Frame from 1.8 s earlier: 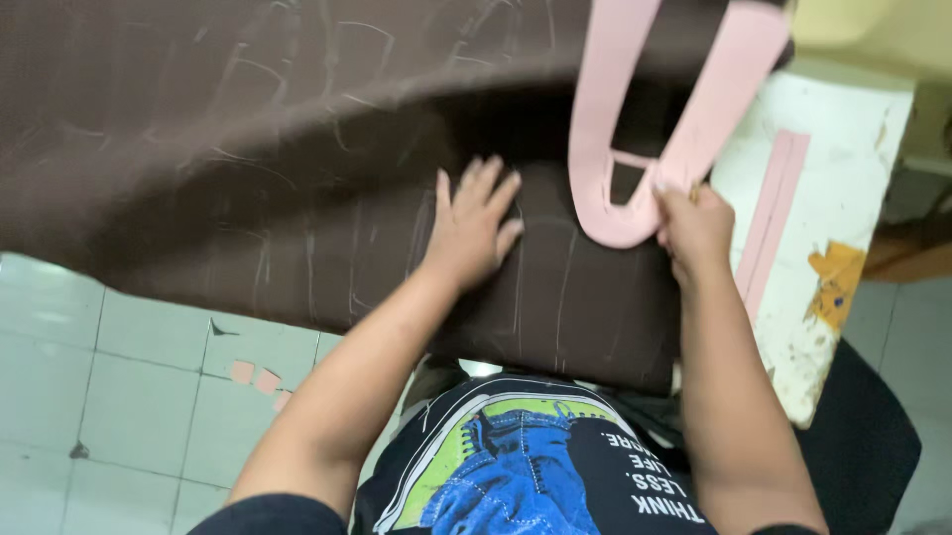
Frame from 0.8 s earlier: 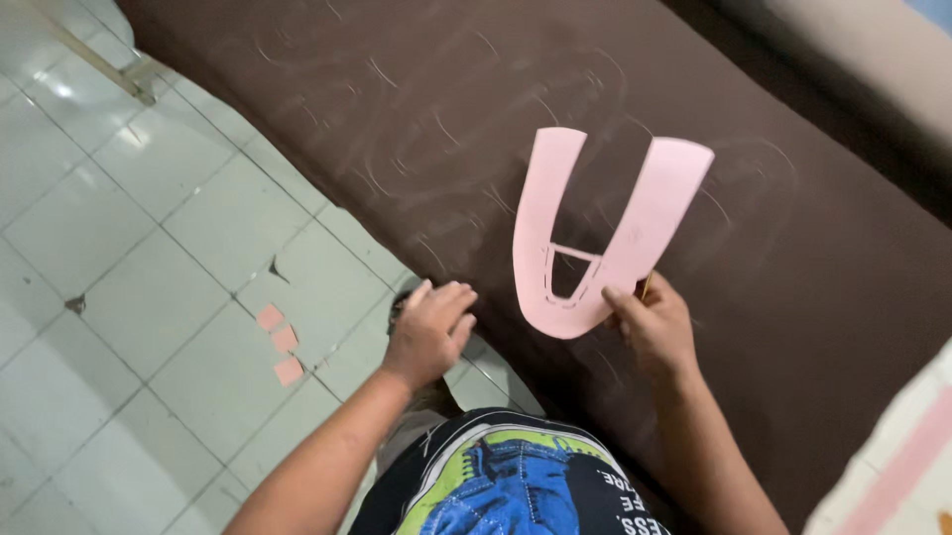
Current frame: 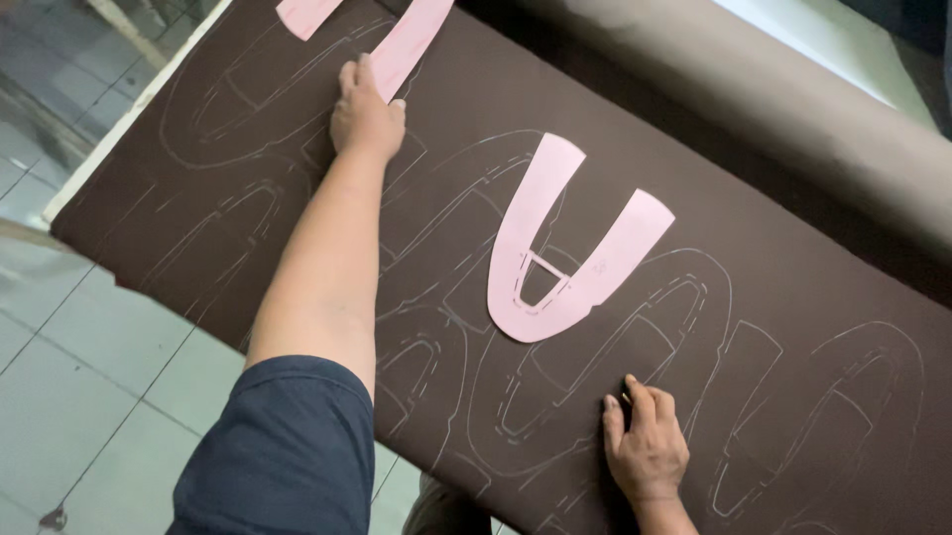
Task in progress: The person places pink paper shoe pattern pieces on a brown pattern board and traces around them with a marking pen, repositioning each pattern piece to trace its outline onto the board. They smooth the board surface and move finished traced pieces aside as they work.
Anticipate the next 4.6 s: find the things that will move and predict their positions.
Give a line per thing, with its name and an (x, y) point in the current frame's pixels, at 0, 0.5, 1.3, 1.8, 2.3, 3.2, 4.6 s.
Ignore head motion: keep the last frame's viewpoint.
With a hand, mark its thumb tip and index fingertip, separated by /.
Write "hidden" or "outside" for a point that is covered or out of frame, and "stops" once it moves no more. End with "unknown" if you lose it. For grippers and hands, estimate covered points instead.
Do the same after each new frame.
pink U-shaped shoe pattern: (394, 30) (389, 51) (443, 107) stops
pink U-shaped shoe pattern: hidden hidden hidden outside outside outside (330, 147)
thin yellow marking pen: (626, 397) (637, 383) (467, 235) (370, 126) (410, 158) (351, 145) (366, 182)
left hand: (402, 99)/(359, 45) (374, 141)/(373, 117) (127, 280)/(128, 271) (69, 132)/(65, 125) (33, 55)/outside (26, 42)/(31, 38) (246, 298)/(258, 300)
right hand: (611, 399)/(630, 378) (621, 390)/(642, 367) (470, 250)/(462, 235) (361, 127)/(376, 125) (403, 167)/(409, 163) (343, 145)/(354, 142) (377, 174)/(374, 172)

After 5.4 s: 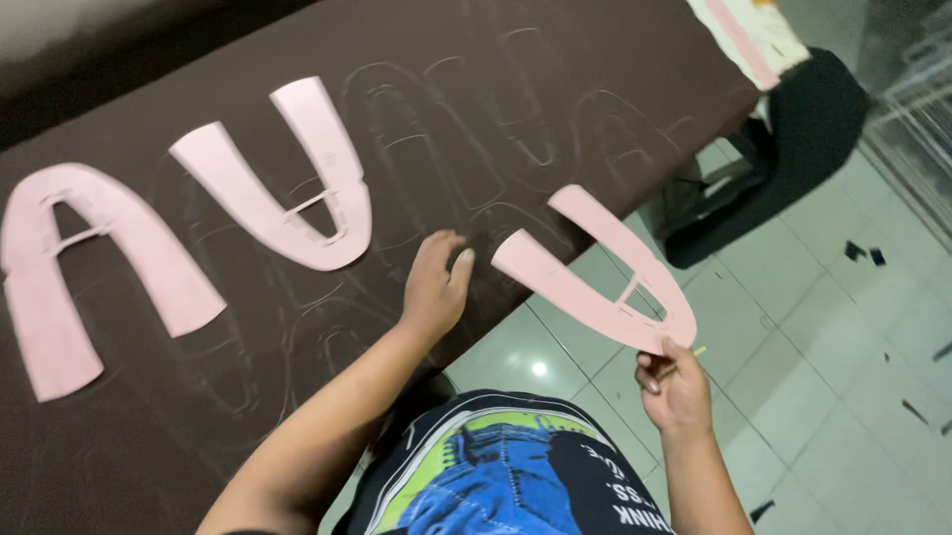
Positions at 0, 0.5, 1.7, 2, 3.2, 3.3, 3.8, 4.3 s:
pink U-shaped shoe pattern: (629, 288) (736, 296) (641, 70) (650, 73) (629, 81) (622, 79) (616, 87) (633, 4)
thin yellow marking pen: (696, 352) (755, 384) hidden hidden (709, 84) (706, 81) hidden hidden
brown sheet with traced outlines: (327, 223) (327, 223) (327, 223) (327, 223) (327, 223) (327, 223) (438, 226) (457, 228)
left hand: (468, 255)/(461, 241) (515, 194)/(494, 157) (260, 403)/(187, 439) (274, 394)/(235, 398) (474, 300)/(441, 296) (498, 271)/(469, 261) (579, 183)/(544, 161) (498, 114)/(456, 100)
right hand: (668, 340)/(660, 333) (728, 365)/(730, 350) (634, 98)/(631, 101) (649, 101)/(646, 106) (684, 97)/(678, 92) (680, 93)/(673, 88) (657, 106)/(651, 108) (670, 32)/(669, 31)

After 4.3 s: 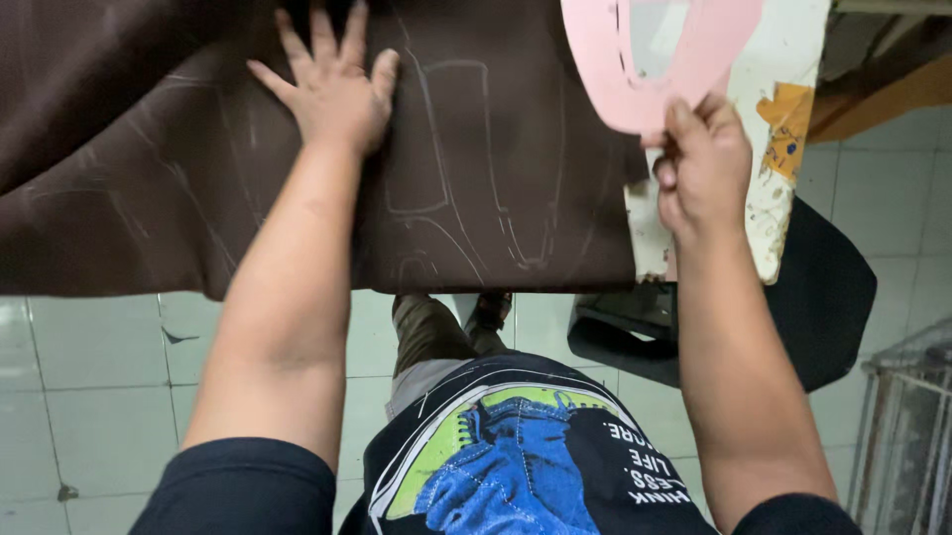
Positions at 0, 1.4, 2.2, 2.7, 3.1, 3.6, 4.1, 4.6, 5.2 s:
pink U-shaped shoe pattern: (657, 30) (582, 279) (715, 156) (556, 135) (540, 145) (535, 146) (534, 148) stops
brown sheet with traced outlines: (327, 149) (281, 116) (274, 135) stops
left hand: (395, 54)/outside (435, 188)/(409, 131) (444, 226)/(417, 166) (453, 185)/(443, 136) (472, 175)/(462, 112) (467, 177)/(458, 115) (467, 182)/(456, 121) stops
right hand: (673, 104)/(676, 102) (658, 254)/(667, 246) (728, 176)/(746, 166) (599, 115)/(624, 90) (602, 139)/(616, 125) (594, 141)/(611, 132) (595, 147)/(612, 136) (604, 139)/(613, 133) (607, 140)/(617, 133)

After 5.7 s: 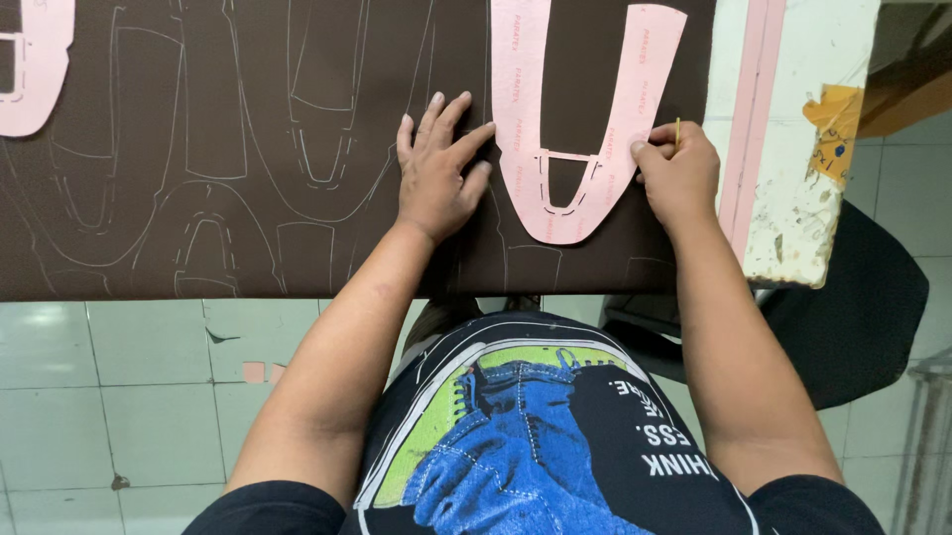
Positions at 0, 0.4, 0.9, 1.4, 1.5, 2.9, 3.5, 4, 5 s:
thin yellow marking pen: (677, 134) (685, 137) hidden hidden hidden (712, 146) (701, 145) (684, 193) (663, 158)
left hand: (485, 170)/(492, 129) (490, 173)/(492, 128) (498, 178)/(494, 125) (504, 186)/(496, 128) (504, 186)/(495, 129) (512, 205)/(507, 148) (520, 206)/(531, 171) (518, 219)/(513, 160) (513, 213)/(505, 148)
right hand: (640, 145)/(652, 140) (636, 151)/(645, 147) (634, 146)/(646, 141) (637, 146)/(647, 141) (637, 146)/(646, 141) (681, 141)/(689, 135) (729, 96)/(708, 113) (659, 198)/(663, 187) (630, 169)/(651, 150)

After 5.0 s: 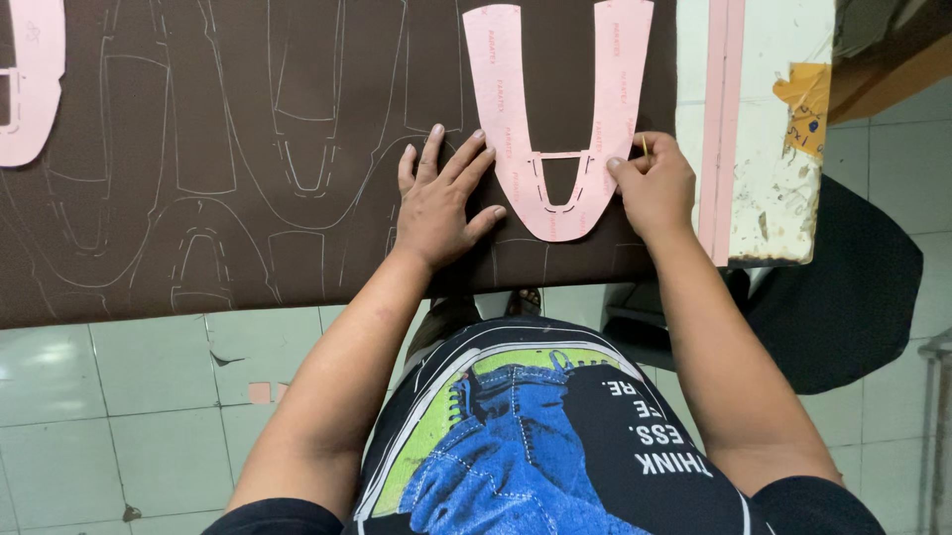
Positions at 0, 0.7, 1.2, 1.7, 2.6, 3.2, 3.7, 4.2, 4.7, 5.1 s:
left hand: (502, 214)/(489, 151) (498, 211)/(493, 155) (518, 213)/(493, 144) (494, 205)/(475, 145) (475, 187)/(472, 142) (490, 195)/(472, 139) (490, 192)/(473, 139) (489, 191)/(475, 142) (473, 182)/(478, 148) (473, 182)/(480, 152)

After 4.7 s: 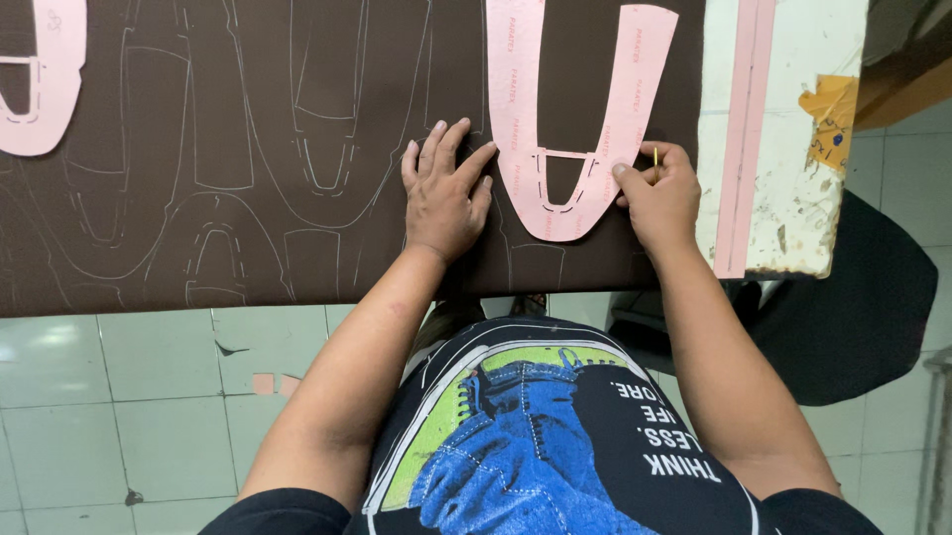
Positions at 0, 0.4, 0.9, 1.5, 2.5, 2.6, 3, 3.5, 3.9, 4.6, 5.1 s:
pink U-shaped shoe pattern: (567, 153) (567, 154) (567, 155) (567, 156) (565, 158) (565, 157) (566, 156) (566, 155) (568, 154) (584, 142) (590, 142)
thin yellow marking pen: (656, 158) (658, 159) (659, 161) (656, 163) (657, 164) (659, 164) (660, 165) (658, 167) (658, 166) (521, 157) (510, 80)
left hand: (487, 182)/(493, 148) (486, 182)/(494, 153) (481, 180)/(491, 152) (507, 195)/(492, 145) (506, 195)/(494, 145) (507, 195)/(495, 145) (508, 196)/(495, 144) (519, 210)/(494, 142) (518, 211)/(518, 170) (557, 216)/(548, 212) (552, 187)/(553, 149)
right hand: (620, 168)/(641, 151) (621, 170)/(641, 152) (622, 168)/(639, 152) (623, 172)/(639, 154) (622, 170)/(636, 153) (623, 170)/(637, 154) (623, 168)/(635, 151) (623, 166)/(636, 152) (683, 124)/(663, 134) (518, 163)/(520, 163) (495, 81)/(502, 82)

